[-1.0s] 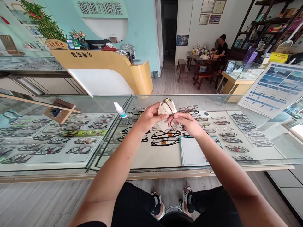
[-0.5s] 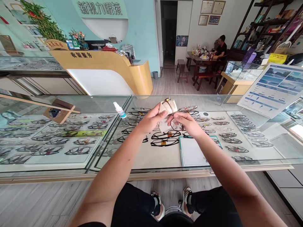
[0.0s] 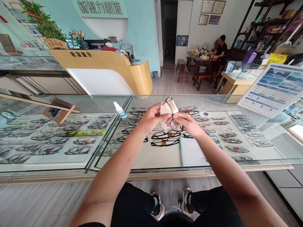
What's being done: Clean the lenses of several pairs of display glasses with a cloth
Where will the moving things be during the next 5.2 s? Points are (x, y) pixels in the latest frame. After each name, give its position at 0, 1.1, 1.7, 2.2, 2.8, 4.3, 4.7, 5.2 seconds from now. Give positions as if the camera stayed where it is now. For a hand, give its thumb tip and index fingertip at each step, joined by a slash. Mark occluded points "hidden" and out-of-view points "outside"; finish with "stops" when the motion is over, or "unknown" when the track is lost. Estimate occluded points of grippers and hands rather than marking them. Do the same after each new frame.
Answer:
dark thin-framed glasses with yellow tag: (172, 113) (172, 113) (170, 115) (181, 106) (175, 108) (178, 108) (178, 109) (175, 109)
beige cleaning cloth: (168, 110) (167, 111) (165, 115) (168, 120) (172, 125) (175, 119) (172, 120) (171, 122)
left hand: (174, 117)/(170, 113) (169, 110)/(167, 111) (164, 103)/(163, 114) unknown
right hand: (173, 116)/(168, 126) (173, 114)/(169, 125) (169, 118)/(166, 128) (184, 106)/(173, 112) (177, 111)/(167, 117) (180, 106)/(170, 110) (178, 109)/(166, 113) (168, 121)/(165, 116)

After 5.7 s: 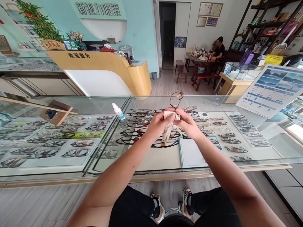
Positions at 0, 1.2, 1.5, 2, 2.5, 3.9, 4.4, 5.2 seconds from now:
dark thin-framed glasses with yellow tag: (175, 109) (176, 108) (176, 110) (177, 109) (176, 110) (169, 112) (169, 108) (164, 43)
beige cleaning cloth: (169, 122) (173, 122) (170, 124) (172, 123) (171, 123) hidden (146, 113) (128, 72)
left hand: (176, 115)/(174, 117) (184, 125)/(175, 122) (176, 114)/(174, 119) (178, 125)/(177, 121) (174, 113)/(177, 117) (171, 117)/(166, 103) (162, 109)/(149, 97) (157, 57)/(115, 19)
right hand: (171, 121)/(166, 116) (178, 110)/(167, 114) (176, 113)/(164, 115) (179, 109)/(168, 112) (175, 113)/(166, 116) (178, 113)/(176, 123) (193, 102)/(192, 114) (187, 63)/(200, 17)

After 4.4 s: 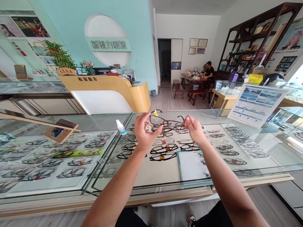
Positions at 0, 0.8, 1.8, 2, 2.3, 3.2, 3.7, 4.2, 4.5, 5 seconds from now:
dark thin-framed glasses with yellow tag: (167, 122) (162, 80) (167, 84) (168, 85) (166, 84) (167, 85) (167, 86) (167, 85) (166, 84) (165, 83)
beige cleaning cloth: (148, 127) (137, 97) (144, 100) stops
left hand: (161, 123)/(151, 114) (158, 87)/(132, 69) (167, 94)/(138, 73) (167, 95)/(139, 74) (168, 96)/(137, 74) (167, 97)/(137, 75) (167, 96)/(139, 75) (165, 93)/(138, 73) (166, 93)/(136, 73) (165, 93)/(136, 76)
right hand: (187, 116)/(188, 126) (177, 91)/(183, 66) (181, 94)/(185, 71) (181, 95)/(185, 71) (179, 94)/(183, 71) (179, 95)/(182, 73) (178, 95)/(180, 78) (178, 95)/(182, 77) (179, 95)/(184, 75) (178, 94)/(187, 76)

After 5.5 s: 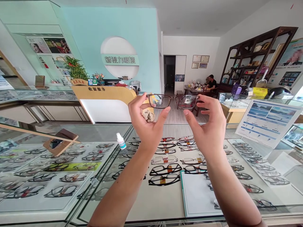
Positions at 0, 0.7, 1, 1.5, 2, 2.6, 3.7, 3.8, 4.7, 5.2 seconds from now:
beige cleaning cloth: (148, 115) (150, 117) (150, 117) (151, 117) (151, 116) (152, 115) (154, 118) stops
left hand: (170, 109)/(146, 94) (171, 111)/(147, 94) (171, 110)/(147, 93) (171, 110)/(148, 94) (171, 110)/(149, 95) (171, 109)/(152, 96) (174, 112)/(151, 95) (174, 112)/(151, 95) (173, 111)/(151, 98) (174, 111)/(152, 99)

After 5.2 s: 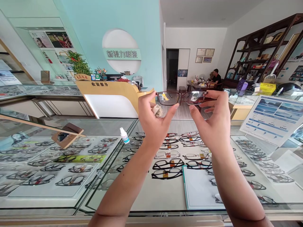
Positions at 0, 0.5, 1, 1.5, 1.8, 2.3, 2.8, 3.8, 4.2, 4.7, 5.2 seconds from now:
dark thin-framed glasses with yellow tag: (182, 98) (181, 98) (182, 98) (181, 97) (177, 95) (176, 95) (182, 100) (181, 100) (181, 100) (182, 101) (176, 99)
beige cleaning cloth: (157, 111) (158, 113) (158, 114) (157, 113) (152, 108) (151, 111) (156, 115) (156, 111) (156, 110) (158, 110) (154, 109)
left hand: (178, 106)/(155, 93) (179, 107)/(156, 91) (180, 107)/(157, 90) (178, 106)/(155, 88) (173, 103)/(150, 86) (173, 103)/(145, 86) (179, 110)/(152, 91) (176, 110)/(153, 89) (178, 109)/(155, 88) (177, 108)/(159, 90) (175, 106)/(155, 87)
right hand: (191, 107)/(203, 94) (190, 108)/(201, 93) (188, 108)/(199, 96) (188, 107)/(199, 94) (191, 107)/(199, 92) (201, 100)/(202, 84) (212, 97)/(203, 91) (215, 102)/(210, 100) (213, 101)/(209, 103) (214, 101)/(210, 101) (206, 98)/(201, 95)

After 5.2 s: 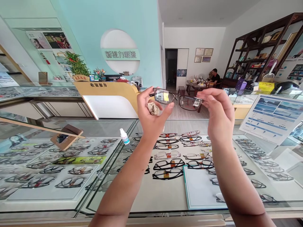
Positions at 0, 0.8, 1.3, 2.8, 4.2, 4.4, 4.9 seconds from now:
dark thin-framed glasses with yellow tag: (177, 99) (184, 113) (182, 107) (191, 117) (197, 135) (197, 134) (205, 135)
beige cleaning cloth: (154, 109) (163, 112) (168, 117) (179, 120) (193, 137) (194, 136) (195, 133)
left hand: (175, 107)/(155, 88) (183, 116)/(175, 96) (185, 109)/(182, 114) (188, 120)/(187, 122) (192, 144)/(190, 142) (192, 144)/(190, 140) (200, 138)/(197, 139)
right hand: (206, 98)/(201, 95) (187, 112)/(186, 115) (186, 108)/(184, 111) (210, 117)/(206, 118) (210, 125)/(217, 132) (211, 125)/(217, 132) (214, 126)/(218, 134)

